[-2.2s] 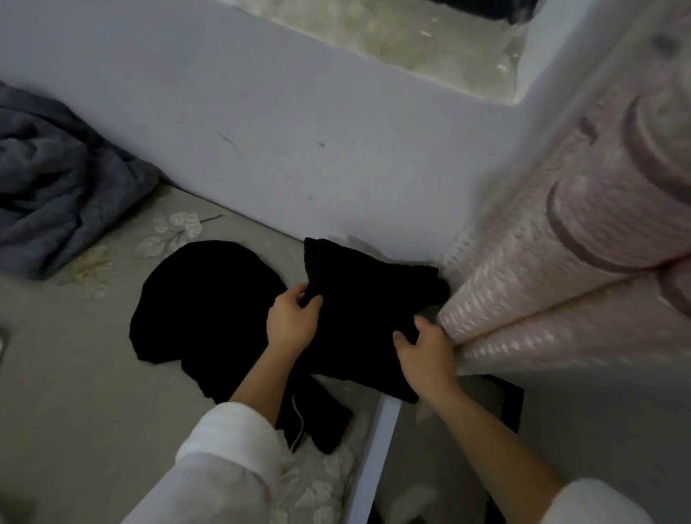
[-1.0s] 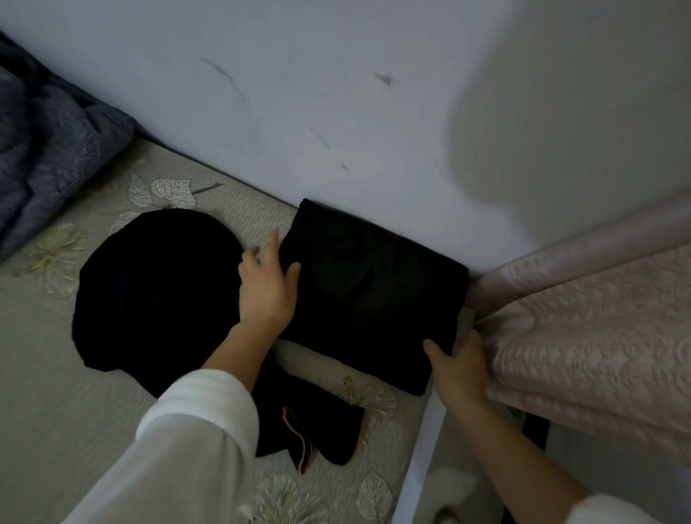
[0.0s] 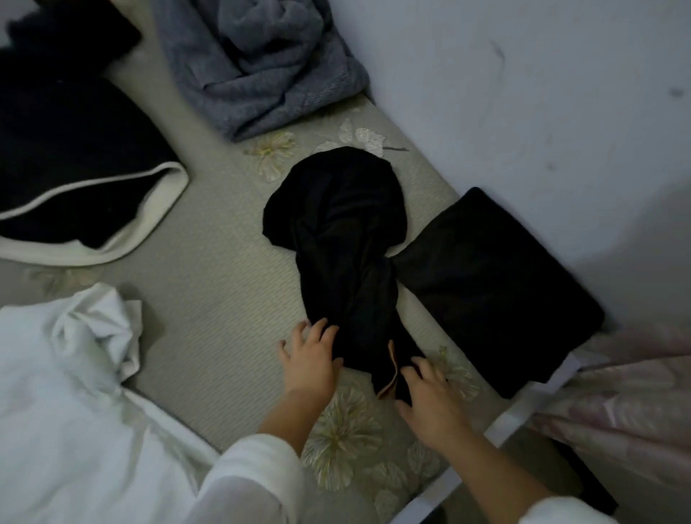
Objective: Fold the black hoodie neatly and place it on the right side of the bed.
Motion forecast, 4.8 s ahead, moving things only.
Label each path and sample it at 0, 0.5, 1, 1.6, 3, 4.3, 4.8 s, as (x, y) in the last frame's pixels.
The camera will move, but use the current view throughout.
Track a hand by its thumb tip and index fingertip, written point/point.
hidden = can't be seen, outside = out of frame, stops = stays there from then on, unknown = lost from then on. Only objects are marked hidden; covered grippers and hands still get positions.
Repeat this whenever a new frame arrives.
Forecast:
black long-sleeve shirt with tan trim: (343, 254) (338, 294) (349, 372) (222, 263) (177, 176) (29, 366) (40, 462)
left hand: (340, 354)/(336, 324) (263, 503)/(256, 480) (297, 390)/(278, 379) outside unknown
right hand: (393, 392)/(398, 360) (427, 449)/(418, 422) (374, 352)/(389, 316) (235, 82)/(202, 101) unknown

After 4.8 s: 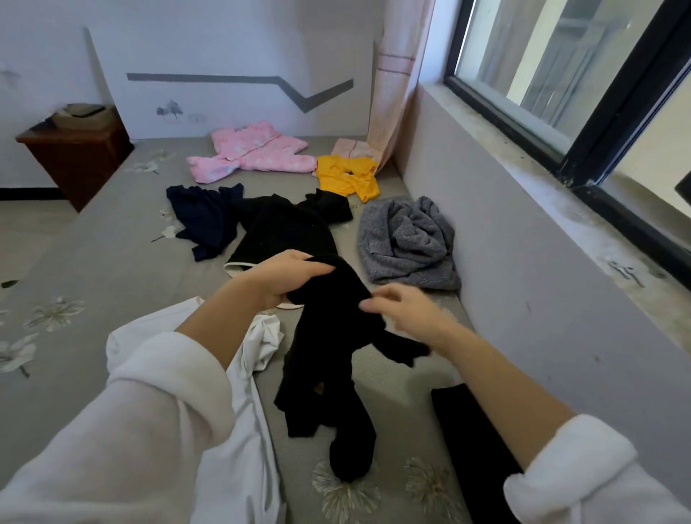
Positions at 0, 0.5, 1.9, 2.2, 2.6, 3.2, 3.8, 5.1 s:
black long-sleeve shirt with tan trim: (329, 340) (326, 341) (338, 293) (331, 258) (345, 226) (336, 401) (341, 398) (336, 376)
left hand: (333, 268)/(336, 281) (308, 252)/(307, 267) (272, 200)/(277, 203) (264, 178)/(265, 180) (237, 217)/(241, 227) (294, 512)/(306, 504) (299, 387)/(299, 366) (267, 308)/(278, 304)
right hand: (359, 311)/(362, 304) (360, 276)/(365, 283) (437, 293)/(446, 279) (419, 204)/(411, 195) (439, 221)/(444, 207) (410, 502)/(402, 513) (381, 383)/(388, 377) (401, 307)/(402, 308)

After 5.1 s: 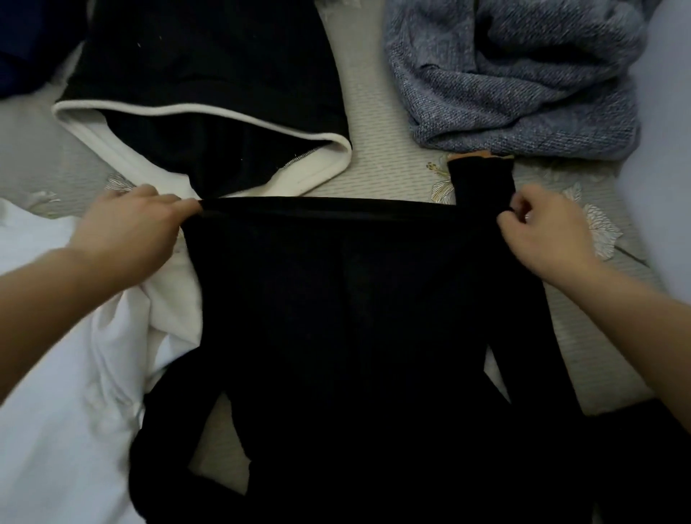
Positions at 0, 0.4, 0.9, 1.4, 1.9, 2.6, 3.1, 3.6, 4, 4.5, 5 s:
black long-sleeve shirt with tan trim: (351, 389) (349, 388) (350, 392) (349, 387) (356, 363) (359, 376) (376, 431) (370, 492) (371, 456) (373, 453) (398, 458)
left hand: (161, 231)/(192, 215) (243, 247)/(228, 224) (211, 222)/(178, 233) (211, 237)/(200, 235) (134, 151)/(119, 166) (417, 415)/(418, 356) outside outside outside outside (375, 416)/(392, 405)
right hand: (509, 215)/(511, 217) (401, 252)/(397, 220) (448, 223)/(448, 224) (428, 238)/(438, 240) (486, 162)/(486, 166) (529, 285)/(537, 304) outside outside (498, 463)/(479, 431) (540, 505)/(550, 499) (494, 431)/(495, 407)

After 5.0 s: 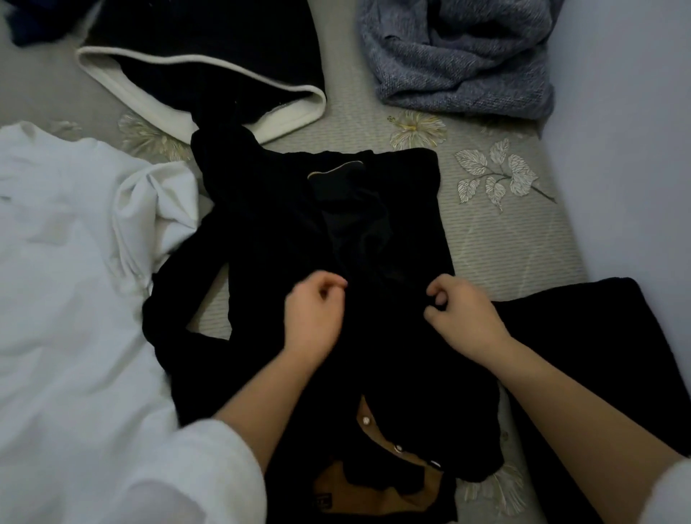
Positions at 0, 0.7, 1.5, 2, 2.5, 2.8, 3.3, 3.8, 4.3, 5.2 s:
black long-sleeve shirt with tan trim: (351, 330) (340, 313) (349, 319) (329, 321) (337, 325) (321, 332) (321, 337) (336, 343) (333, 346) (340, 351)
left hand: (332, 289)/(346, 283) (300, 174)/(305, 143) (160, 250)/(167, 272) outside (116, 330)/(93, 332) outside outside (295, 298)/(284, 253) (201, 386)/(194, 316) outside/(271, 473)
right hand: (422, 305)/(425, 291) (388, 279)/(407, 269) (278, 376)/(273, 313) (265, 377)/(268, 309) (261, 384)/(267, 309) (264, 384)/(269, 307) (265, 379)/(271, 309) (373, 352)/(367, 334) (334, 272)/(338, 280) (452, 461)/(410, 398)

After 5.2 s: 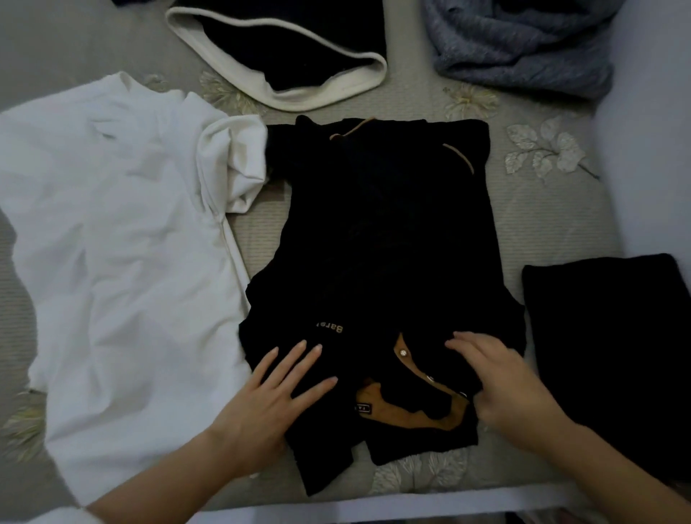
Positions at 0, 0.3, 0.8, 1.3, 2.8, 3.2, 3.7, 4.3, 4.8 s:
black long-sleeve shirt with tan trim: (383, 292) (383, 292) (390, 307) (397, 312) (378, 284) (380, 306) (376, 294) (372, 295) (375, 302)
left hand: (262, 453)/(319, 383) (308, 410)/(342, 376) (348, 425)/(312, 440) (332, 329)/(335, 337) (296, 364)/(343, 341) (316, 237)/(280, 201) (293, 210)/(281, 195) (358, 300)/(346, 258) (385, 349)/(378, 306)
right hand: (478, 390)/(444, 336) (477, 446)/(440, 382) (495, 409)/(518, 425) (508, 348)/(499, 347) (520, 328)/(543, 331) (438, 249)/(461, 239) (444, 213)/(458, 194) (464, 297)/(484, 270) (469, 315)/(464, 312)

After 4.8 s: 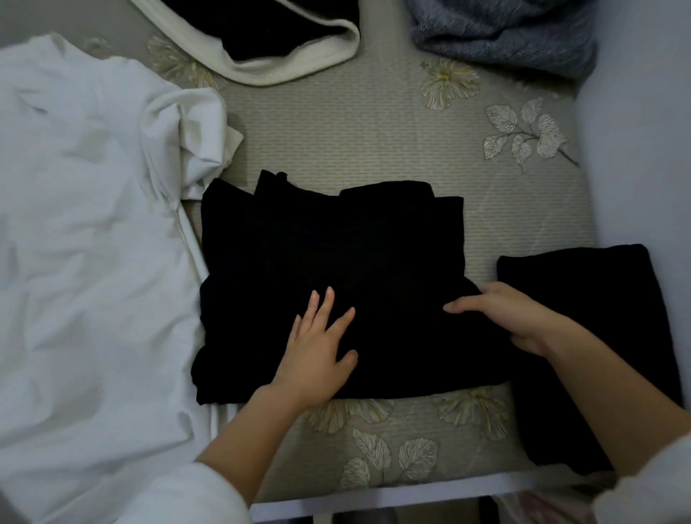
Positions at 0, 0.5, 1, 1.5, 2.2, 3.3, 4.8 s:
black long-sleeve shirt with tan trim: (345, 297) (266, 303) (252, 291) (263, 294) (335, 334) (342, 313) (338, 337)
left hand: (356, 345)/(350, 300) (196, 308)/(236, 296) (212, 358)/(212, 331) (223, 356)/(195, 334) (283, 360)/(245, 319) (237, 279)/(250, 301) (274, 360)/(271, 345)
right hand: (442, 311)/(438, 306) (242, 285)/(251, 262) (284, 259)/(273, 242) (300, 244)/(334, 216) (415, 310)/(433, 267) (394, 192)/(402, 219) (392, 309)/(394, 299)

